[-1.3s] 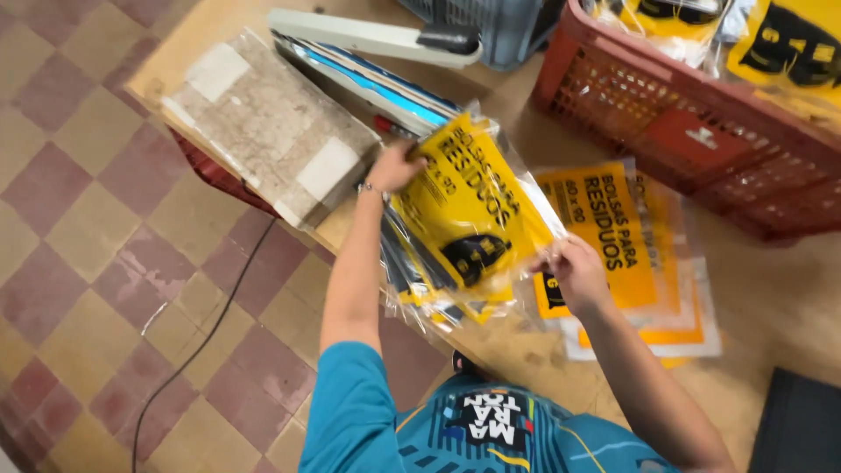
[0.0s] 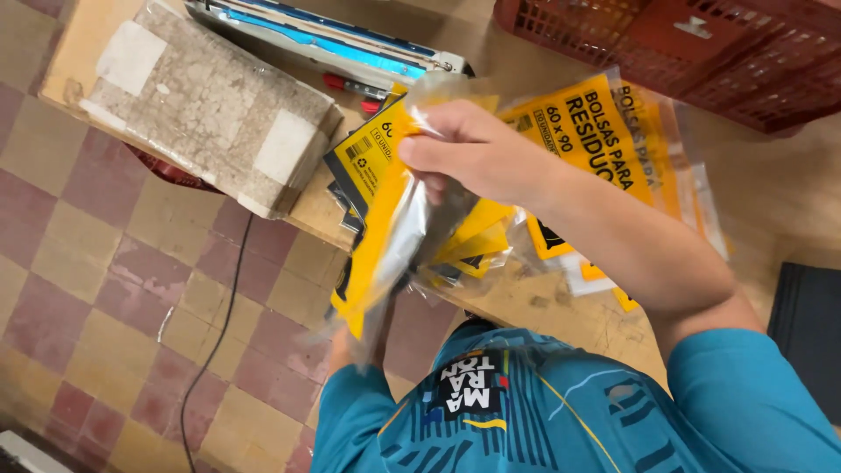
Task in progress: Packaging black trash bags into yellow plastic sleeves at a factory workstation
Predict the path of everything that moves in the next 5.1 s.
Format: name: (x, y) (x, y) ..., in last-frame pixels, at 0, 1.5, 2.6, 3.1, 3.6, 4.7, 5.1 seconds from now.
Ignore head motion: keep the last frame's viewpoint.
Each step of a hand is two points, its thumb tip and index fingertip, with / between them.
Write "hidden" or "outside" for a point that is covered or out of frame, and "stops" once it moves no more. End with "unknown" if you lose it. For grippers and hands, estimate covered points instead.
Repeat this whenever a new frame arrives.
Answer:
stack of filled yellow bag packs: (401, 210) (443, 209) (444, 237) (426, 242) (418, 248) (428, 192) (406, 199)
left hand: (440, 180)/(445, 162) (400, 166)/(393, 149) (400, 241)/(375, 227) (321, 262)/(339, 245) (377, 285)/(384, 280) (411, 208)/(401, 211) (377, 216)/(354, 227)
right hand: (406, 153)/(425, 181) (470, 209)/(500, 165) (456, 206)/(465, 165) (441, 200)/(469, 179) (439, 246)/(448, 219) (430, 168)/(453, 152) (429, 168)/(459, 143)

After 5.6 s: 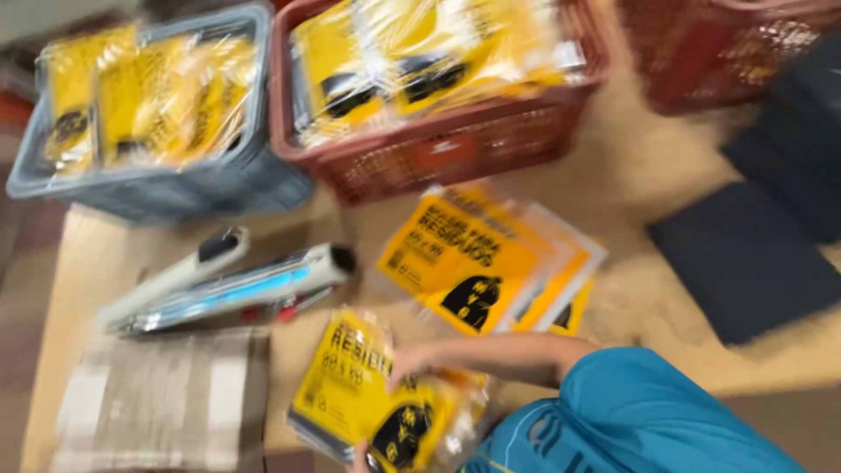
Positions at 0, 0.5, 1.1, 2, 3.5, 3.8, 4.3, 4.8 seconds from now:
stack of filled yellow bag packs: (371, 392) (456, 356) (602, 247) (612, 242) (605, 231) stops
small bunch of filled yellow bag packs: hidden hidden outside hidden (707, 33) (688, 41) (812, 5) (798, 11)
left hand: (355, 403)/(351, 406) (445, 400)/(429, 386) (578, 258)/(550, 260) (586, 259)/(558, 264) outside outside outside outside
right hand: (389, 394)/(372, 386) (496, 367)/(468, 346) outside outside (742, 13)/(749, 22) (720, 40)/(722, 36) outside (797, 6)/outside

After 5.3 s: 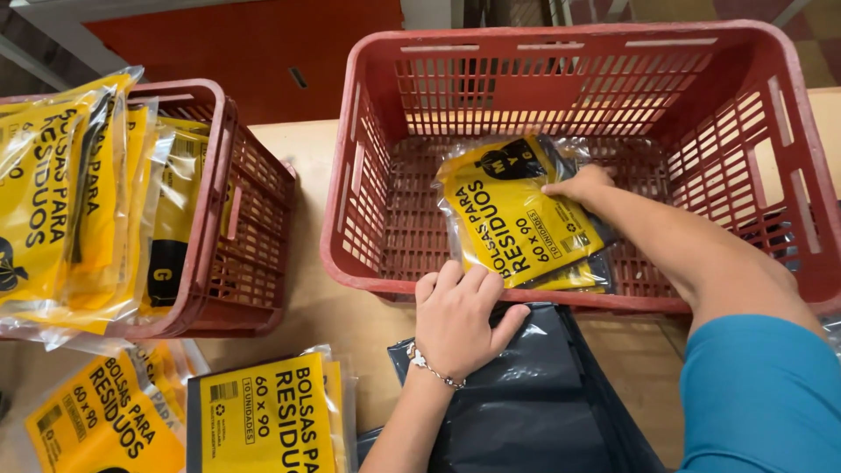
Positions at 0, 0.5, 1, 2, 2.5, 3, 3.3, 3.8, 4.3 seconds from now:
small bunch of filled yellow bag packs: (520, 213) (517, 211) (517, 210) (497, 188) (728, 407) outside outside outside outside
left hand: (526, 306)/(491, 298) (526, 305)/(493, 297) (526, 306)/(493, 296) (525, 304)/(490, 294) (516, 305)/(496, 257) outside outside outside outside
right hand: (529, 198)/(580, 185) (536, 197)/(581, 180) (532, 199)/(582, 187) (526, 161)/(525, 148) unknown

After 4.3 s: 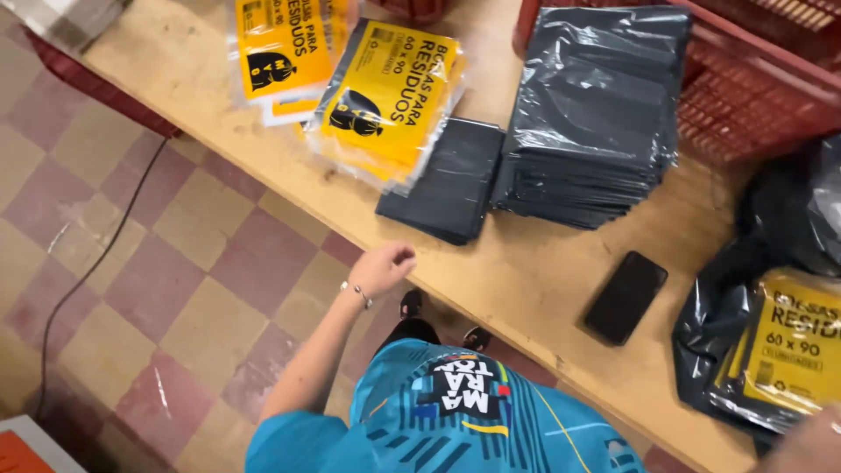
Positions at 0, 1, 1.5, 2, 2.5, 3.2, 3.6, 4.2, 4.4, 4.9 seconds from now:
stack of filled yellow bag packs: (388, 99) (395, 105) (374, 75) outside outside outside hidden hidden hidden hidden
folded black trash bags: (447, 180) (447, 180) (447, 180) (447, 180) (447, 180) (447, 180) (443, 169) (434, 168) (365, 164) (344, 167)
left hand: (413, 261)/(414, 252) (341, 89)/(334, 111) (341, 82)/(340, 79) outside outside (328, 116)/(331, 116) (305, 116)/(310, 111) (329, 131)/(340, 142) (341, 111)/(358, 117) (315, 107)/(325, 98)

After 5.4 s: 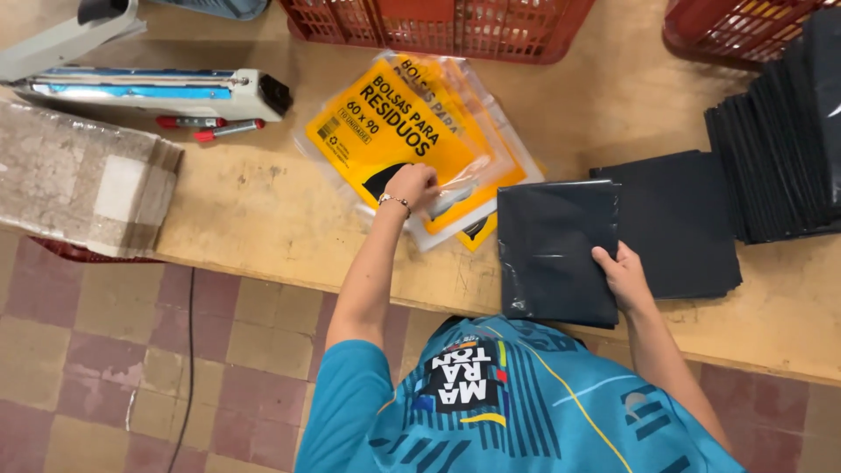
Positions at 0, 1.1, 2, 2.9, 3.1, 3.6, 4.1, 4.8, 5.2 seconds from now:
folded black trash bags: (559, 252) (526, 238) (496, 233) (523, 241) (516, 232) (487, 243) (478, 256) (469, 248) (489, 276)
yellow printed plastic sleeve: (381, 134) (408, 138) (402, 135) (407, 140) (409, 140) (408, 140) (395, 148) (414, 147) (472, 230)
left hand: (440, 191)/(431, 187) (460, 180)/(456, 177) (445, 184)/(444, 177) (453, 184)/(447, 183) (457, 188)/(452, 185) (461, 197)/(458, 192) (464, 157)/(458, 157) (403, 238)/(395, 226) (449, 328)/(447, 315)
right hand: (595, 245)/(594, 243) (556, 230)/(558, 233) (516, 219)/(512, 207) (551, 233)/(552, 228) (542, 228)/(543, 221) (497, 193)/(504, 182) (478, 213)/(471, 197) (485, 167)/(490, 154) (544, 273)/(544, 253)

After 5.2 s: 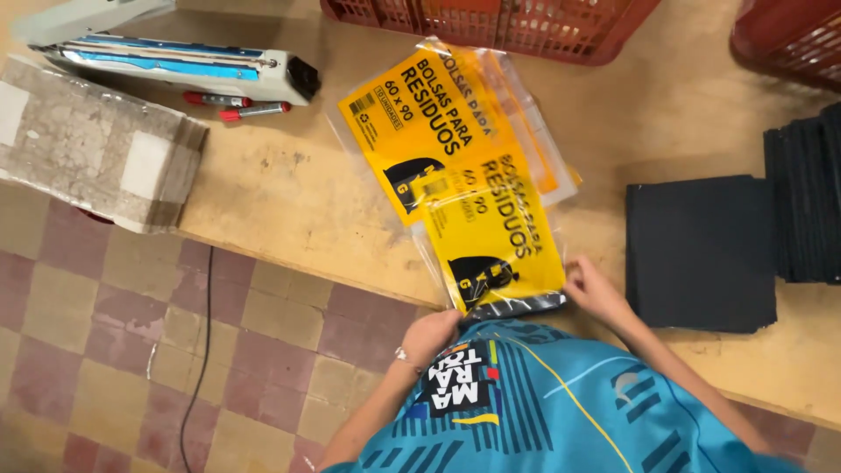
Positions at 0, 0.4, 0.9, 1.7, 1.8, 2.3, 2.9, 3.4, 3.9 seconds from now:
folded black trash bags: (506, 282) (491, 222) (292, 204) (307, 203) stops
yellow printed plastic sleeve: (493, 234) (490, 214) (299, 190) (312, 195) stops
folded black trash bags: (699, 254) (699, 254) (706, 249) (566, 258) (566, 256) (573, 261) (583, 239) (532, 247) (558, 242)
yellow printed plastic sleeve: (410, 125) (410, 125) (410, 125) (415, 121) (417, 121) (443, 146) (441, 143) (447, 133) (446, 136)
left hand: (460, 330)/(458, 316) (443, 261)/(445, 235) (316, 213)/(316, 210) (452, 190)/(444, 185) (463, 195)/(449, 181) (488, 190)/(487, 192) (490, 193)/(489, 189) (500, 183)/(494, 172) (483, 191)/(479, 188)
right hand: (563, 286)/(565, 264) (522, 264)/(526, 214) (642, 269)/(654, 252) (593, 272)/(624, 245) (608, 273)/(650, 251) (615, 282)/(621, 261) (629, 258)/(634, 240) (565, 257)/(567, 238) (596, 265)/(598, 249)

